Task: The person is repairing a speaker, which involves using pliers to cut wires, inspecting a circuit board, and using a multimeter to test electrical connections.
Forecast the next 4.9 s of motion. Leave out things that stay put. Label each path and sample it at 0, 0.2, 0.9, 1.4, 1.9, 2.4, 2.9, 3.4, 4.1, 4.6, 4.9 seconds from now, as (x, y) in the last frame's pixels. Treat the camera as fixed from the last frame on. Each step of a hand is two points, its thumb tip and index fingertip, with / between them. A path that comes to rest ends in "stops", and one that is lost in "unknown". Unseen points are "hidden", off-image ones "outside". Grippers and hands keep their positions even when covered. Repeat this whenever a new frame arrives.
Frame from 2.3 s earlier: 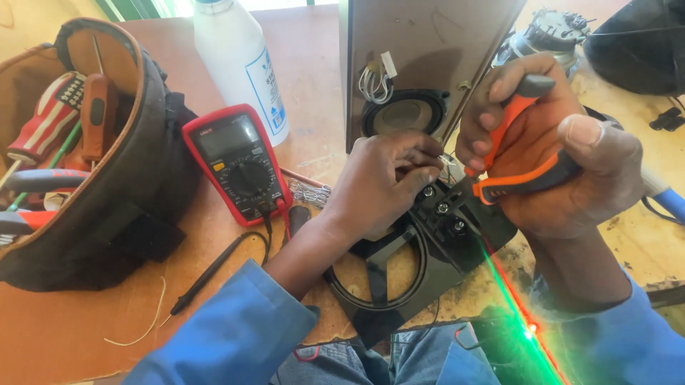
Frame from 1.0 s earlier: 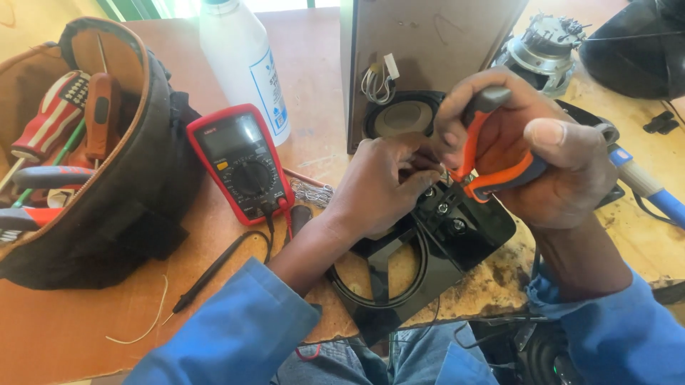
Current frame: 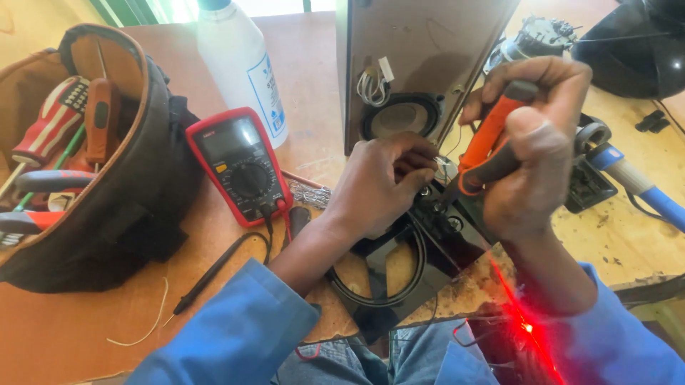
orange and grey long-nose pliers: (484, 155) (482, 157) (488, 159) (494, 144) (479, 159) (476, 162) (474, 160) (495, 142) (492, 138) (475, 156) (475, 138)
left hand: (430, 171)/(438, 157) (429, 171)/(438, 157) (441, 172)/(434, 123) (438, 172)/(431, 120) (431, 177)/(431, 129) stops
right hand: (514, 122)/(518, 81) (552, 108)/(487, 76) (565, 115)/(498, 76) (563, 67)/(518, 106) (547, 128)/(482, 144) (538, 121)/(478, 151) (538, 103)/(498, 144) (470, 123)/(520, 76) (444, 112)/(506, 71) (530, 125)/(471, 78) (427, 116)/(471, 71)

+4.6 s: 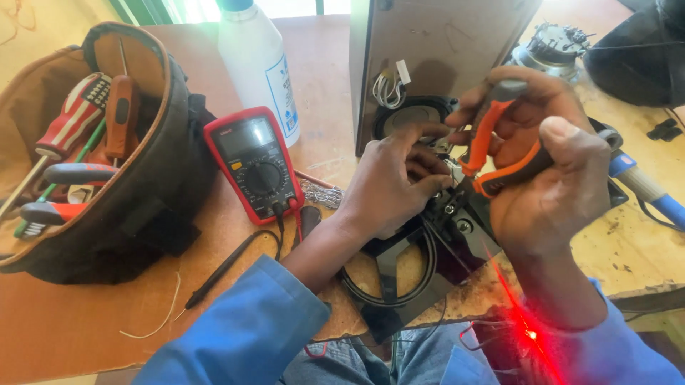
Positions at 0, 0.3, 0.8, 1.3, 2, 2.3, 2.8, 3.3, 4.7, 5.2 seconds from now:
orange and grey long-nose pliers: (496, 158) (495, 141) (503, 156) (559, 123) (553, 134) outside outside outside (474, 126) (471, 132)
black plastic speaker front panel: (424, 255) (424, 255) (425, 255) (425, 255) (424, 254) (424, 254) (426, 200) (426, 200) (428, 243) (427, 245)
small metal nut: (449, 210) (448, 211) (448, 210) (448, 193) (449, 174) hidden hidden hidden hidden hidden
left hand: (450, 181)/(451, 133) (447, 180)/(450, 135) (453, 183)/(450, 132) (457, 189)/(459, 148) (457, 185)/(455, 161) (496, 194)/(498, 180) (566, 181)/(587, 190) (567, 176)/(590, 190) (422, 174)/(438, 164) (422, 176)/(424, 174)
right hand: (554, 129)/(492, 82) (448, 118)/(491, 75) (567, 127)/(505, 74) (655, 83)/(590, 47) (577, 127)/(524, 135) outside outside outside (529, 78)/(488, 126) (527, 87)/(486, 131)

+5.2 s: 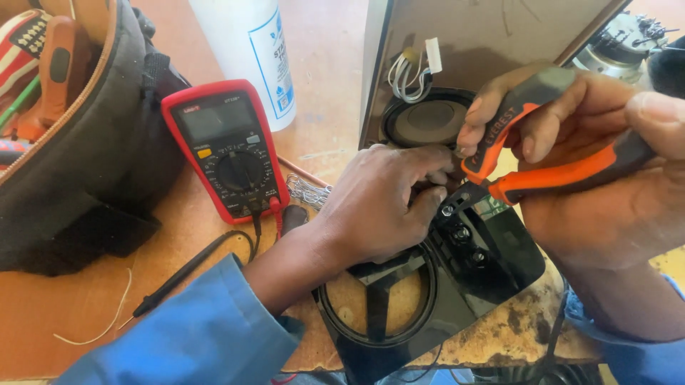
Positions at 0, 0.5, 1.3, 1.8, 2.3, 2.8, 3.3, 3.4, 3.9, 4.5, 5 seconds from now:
orange and grey long-nose pliers: (519, 158) (512, 162) (535, 150) (522, 162) (526, 153) (543, 158) (532, 149) (538, 149) (559, 172) (533, 153) (541, 153)
left hand: (434, 193)/(437, 189) (433, 194)/(424, 195) (486, 210)/(486, 173) (500, 217)/(512, 200) (498, 221)/(485, 184) (500, 219)/(510, 205) (504, 223)/(496, 185) (504, 216)/(500, 179) (499, 231)/(495, 188) (499, 221)/(480, 189) (499, 215)/(487, 184)
right hand: (637, 108)/(538, 156) (636, 105)/(537, 161) (584, 128)/(592, 52) (597, 90)/(481, 97) (545, 107)/(538, 66) (629, 69)/(509, 108) (630, 79)/(525, 13) (671, 40)/(520, 2) outside/(536, 20) (637, 119)/(526, 58) (643, 104)/(533, 71)

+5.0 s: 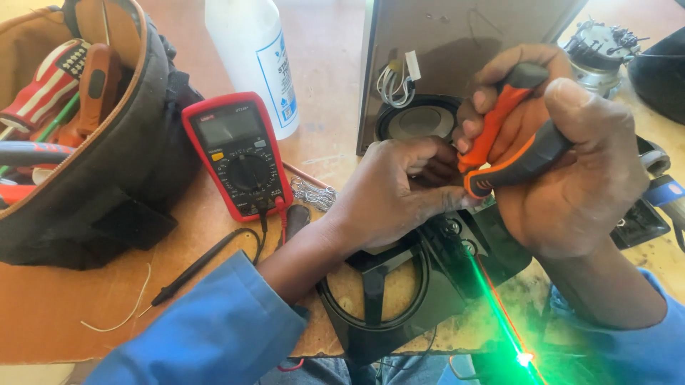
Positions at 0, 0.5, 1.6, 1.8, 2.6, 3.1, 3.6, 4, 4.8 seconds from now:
orange and grey long-nose pliers: (501, 144) (494, 140) (509, 143) (495, 144) (496, 132) (484, 148) (574, 126) (579, 123) outside
black plastic speaker front panel: (421, 265) (418, 267) (421, 267) (420, 266) (416, 266) (418, 269) (418, 267) (417, 266) (439, 255)
left hand: (479, 205)/(470, 179) (469, 189)/(483, 161) (485, 212)/(469, 162) (480, 212)/(459, 152) (465, 198)/(481, 168) (477, 208)/(465, 152) (457, 214)/(467, 177) (468, 209)/(465, 192) (636, 217)/(640, 213)
right hand: (566, 99)/(493, 78) (590, 40)/(482, 42) (570, 128)/(502, 78) (559, 127)/(509, 66) (562, 50)/(514, 49) (556, 84)/(456, 80) outside/(602, 45) outside/(629, 118) outside

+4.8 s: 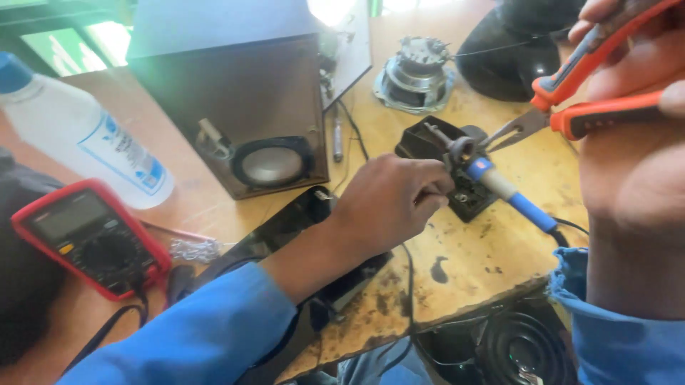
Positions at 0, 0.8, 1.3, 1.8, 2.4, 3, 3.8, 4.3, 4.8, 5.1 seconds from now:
orange and grey long-nose pliers: (583, 91) (529, 150) (508, 146) (483, 142) stops
black plastic speaker front panel: (305, 273) (305, 273) (301, 275) (238, 277) (228, 260) (191, 230) (234, 304) stops
brown circuit board with digital display: hidden hidden hidden (284, 297) (305, 265) (325, 232) (302, 234) (293, 242) (307, 238) (307, 240)
thin white wire with plug: hidden hidden hidden hidden hidden (222, 221) (277, 269) (272, 272) (265, 270) (264, 272)
left hand: (444, 197)/(448, 193) (428, 209)/(425, 169) (350, 335)/(306, 196) (242, 279)/(288, 211) (221, 241)/(275, 171) (192, 164)/(251, 183) (296, 224)/(308, 226) (301, 221)/(305, 232) stops
right hand: (664, 69)/(612, 59) (513, 154)/(543, 171) unknown

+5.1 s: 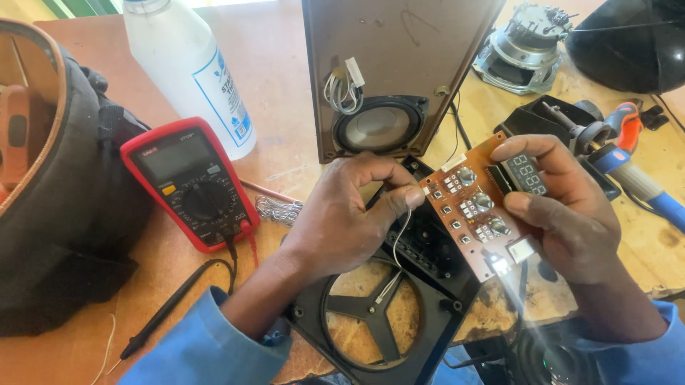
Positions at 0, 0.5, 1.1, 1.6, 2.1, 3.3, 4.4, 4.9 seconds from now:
brown circuit board with digital display: (482, 207) (483, 205) (527, 186) (477, 191) (467, 191) (469, 198) (458, 208) (456, 206)
thin white wire with plug: (397, 241) (395, 234) (394, 225) (426, 241) (426, 241) (426, 241) hidden hidden
left hand: (424, 192)/(417, 206) (420, 187)/(409, 200) (421, 186)/(418, 198) (455, 206)/(443, 222) (444, 204)/(429, 224) (440, 196)/(423, 229) (417, 187)/(399, 238) (420, 179)/(408, 234)
right hand: (511, 198)/(499, 157) (505, 199)/(497, 159) (553, 176)/(531, 139) (518, 200)/(524, 149) (509, 199)/(518, 148) (509, 221)/(509, 156) (490, 236)/(499, 167) (490, 233)/(494, 166)

